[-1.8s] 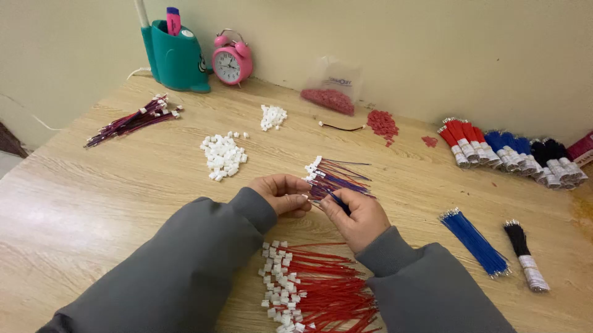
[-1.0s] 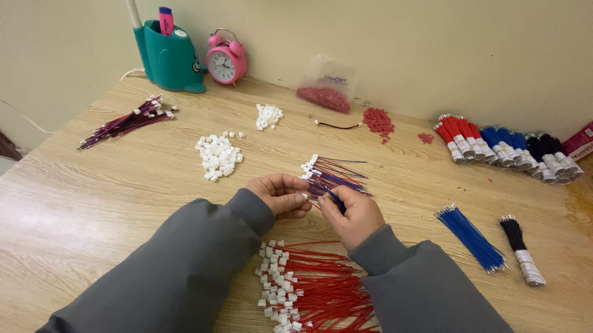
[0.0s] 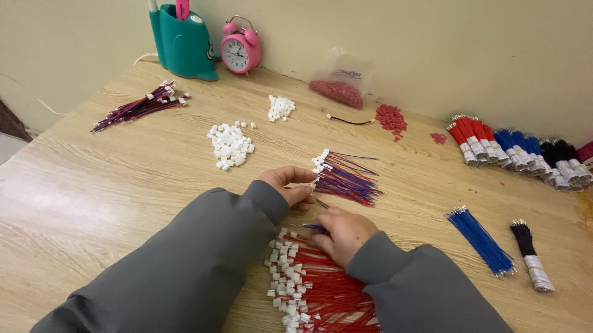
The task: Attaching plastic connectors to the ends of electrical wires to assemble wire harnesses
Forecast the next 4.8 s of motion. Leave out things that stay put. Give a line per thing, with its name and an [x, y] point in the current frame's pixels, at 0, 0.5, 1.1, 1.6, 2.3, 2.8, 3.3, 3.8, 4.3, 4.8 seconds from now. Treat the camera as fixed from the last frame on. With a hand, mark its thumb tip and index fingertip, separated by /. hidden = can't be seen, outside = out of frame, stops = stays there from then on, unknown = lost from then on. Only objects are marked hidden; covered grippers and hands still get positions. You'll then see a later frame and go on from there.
small bunch of blue wires: [317, 228] [344, 202] [340, 197] [339, 198] [348, 197] [349, 198] [342, 200] [344, 193] [330, 215] [349, 197]
left hand: [311, 188]/[314, 178] [320, 190]/[324, 188] [322, 196]/[322, 190] [322, 195]/[322, 192] [316, 193]/[321, 186] [315, 192]/[320, 186] [316, 194]/[320, 189] [308, 190]/[312, 183] [309, 185]/[314, 184] [312, 192]/[318, 187]
right hand: [310, 238]/[313, 227] [335, 209]/[339, 212] [335, 196]/[331, 203] [330, 197]/[327, 201] [335, 195]/[336, 198] [335, 194]/[335, 202] [330, 196]/[330, 203] [339, 189]/[336, 196] [320, 222]/[331, 221] [336, 199]/[333, 193]

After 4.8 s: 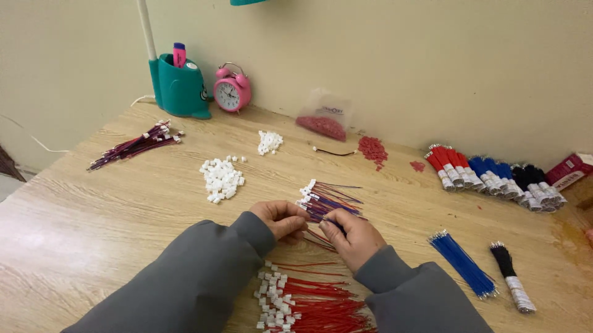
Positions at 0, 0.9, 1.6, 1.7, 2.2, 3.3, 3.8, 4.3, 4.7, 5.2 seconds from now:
small bunch of blue wires: [335, 225] [335, 228] [328, 230] [330, 231] [309, 256] hidden hidden hidden hidden hidden
red wire with white connector: [318, 240] [314, 235] [310, 228] [312, 228] [318, 232] hidden hidden hidden hidden hidden
red wire with white connector: hidden hidden hidden hidden hidden [326, 255] [318, 237] stops
left hand: [300, 221]/[306, 216] [303, 220]/[308, 213] [304, 224]/[309, 218] [306, 225]/[310, 217] [297, 218]/[302, 203] [305, 225]/[310, 220] stops
right hand: [323, 227]/[320, 221] [319, 226]/[320, 230] [315, 228]/[317, 231] [317, 228]/[317, 231] [307, 269]/[310, 258] [326, 230]/[330, 232] [320, 227]/[318, 228] [320, 228]/[322, 232] [320, 231]/[323, 236] [319, 226]/[320, 234]

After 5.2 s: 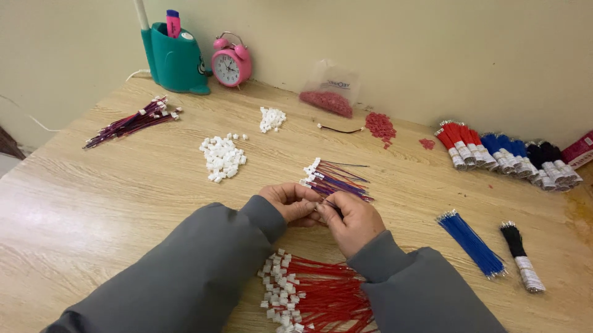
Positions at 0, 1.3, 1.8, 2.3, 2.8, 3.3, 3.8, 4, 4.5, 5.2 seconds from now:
left hand: [314, 205]/[317, 198] [306, 200]/[312, 195] [307, 203]/[314, 197] [313, 207]/[317, 200] [299, 198]/[304, 185] [290, 198]/[294, 187] [319, 315]/[333, 276] [308, 297]/[320, 274] [300, 296]/[315, 236] [380, 240]/[389, 216]
right hand: [323, 206]/[324, 214] [328, 204]/[327, 204] [329, 207]/[326, 207] [322, 209]/[322, 210] [323, 226]/[318, 221] [360, 232]/[355, 216] [446, 232]/[470, 223] [442, 232]/[463, 226] [455, 225]/[461, 233] [479, 221]/[475, 219]

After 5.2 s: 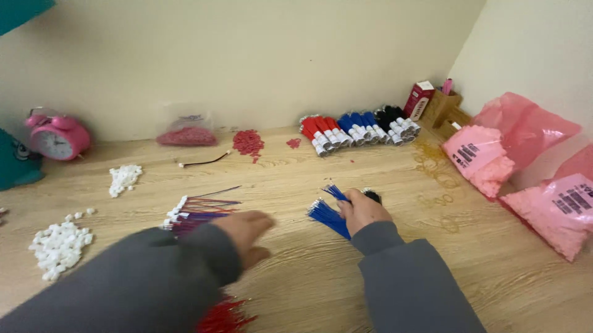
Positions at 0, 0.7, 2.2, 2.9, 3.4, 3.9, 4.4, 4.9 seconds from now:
bunch of blue wires: [339, 195] [360, 181] [229, 224] [225, 233] [229, 218] [232, 222] [221, 222] [224, 217]
red wire with white connector: hidden hidden hidden outside [193, 277] [221, 241] [210, 239] [216, 237]
left hand: [266, 255]/[270, 228] [331, 240]/[325, 197] [162, 307]/[155, 276] outside [150, 277]/[161, 265] [206, 236]/[208, 235] [196, 231]/[201, 224] [198, 228]/[205, 222]
right hand: [341, 202]/[343, 200] [359, 189]/[349, 191] [219, 230]/[222, 229] [213, 247]/[216, 231] [217, 227]/[218, 226] [218, 231]/[221, 224] [206, 234]/[206, 219] [205, 224]/[209, 219]

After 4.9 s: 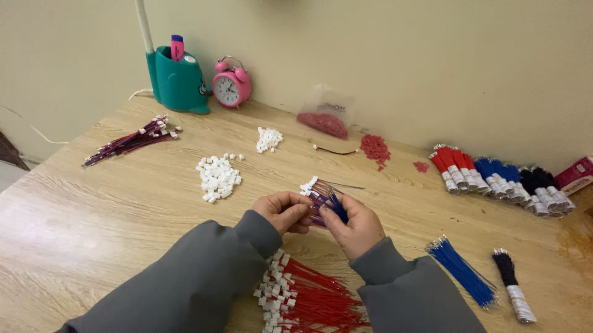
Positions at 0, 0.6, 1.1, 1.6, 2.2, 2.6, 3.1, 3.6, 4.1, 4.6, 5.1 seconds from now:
bunch of blue wires: [338, 209] [333, 213] [332, 214] [334, 214] [331, 214] [327, 216] [344, 200] [309, 250] [322, 235] [325, 228] [318, 223]
red wire with white connector: hidden hidden hidden hidden hidden hidden hidden hidden [309, 252] [317, 248] [318, 242]
left hand: [305, 207]/[310, 204] [306, 213]/[310, 205] [305, 215]/[310, 207] [303, 214]/[309, 206] [304, 215]/[309, 208] [306, 219]/[310, 210] [296, 211]/[301, 202] [290, 223]/[302, 216] [298, 233]/[307, 225] [300, 236]/[304, 233] [301, 229]/[304, 221]
right hand: [320, 209]/[323, 205] [322, 211]/[324, 215] [322, 215]/[327, 222] [323, 217]/[328, 221] [319, 215]/[326, 217] [318, 219]/[322, 220] [337, 202]/[336, 197] [300, 262]/[310, 257] [314, 247]/[311, 237] [312, 235]/[318, 232] [313, 233]/[310, 228]

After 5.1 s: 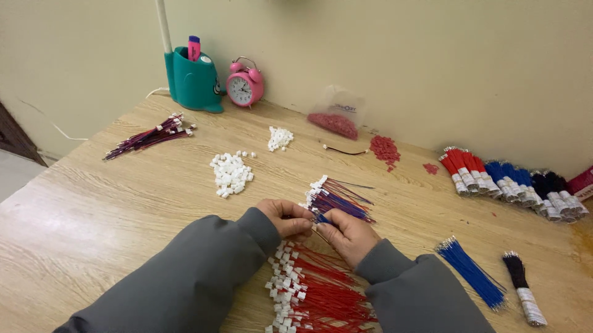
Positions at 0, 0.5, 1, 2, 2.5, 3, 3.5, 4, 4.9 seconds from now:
bunch of blue wires: [325, 219] [335, 218] [337, 216] [330, 217] [315, 241] [337, 223] [330, 221] [333, 216] [327, 222]
red wire with white connector: [324, 239] [322, 231] [316, 224] [315, 223] [315, 222] hidden hidden hidden hidden
left hand: [308, 225]/[311, 217] [309, 222]/[310, 218] [305, 218]/[309, 209] [309, 219]/[312, 208] [297, 212]/[304, 200] [308, 215]/[310, 211] [302, 219]/[304, 216] [298, 225]/[307, 218] [307, 218]/[310, 215]
right hand: [320, 229]/[317, 224] [322, 223]/[324, 225] [323, 224]/[323, 221] [320, 222]/[322, 222] [310, 253]/[319, 247] [330, 231]/[333, 232] [323, 228]/[325, 228] [328, 221]/[329, 221] [317, 228]/[320, 229]

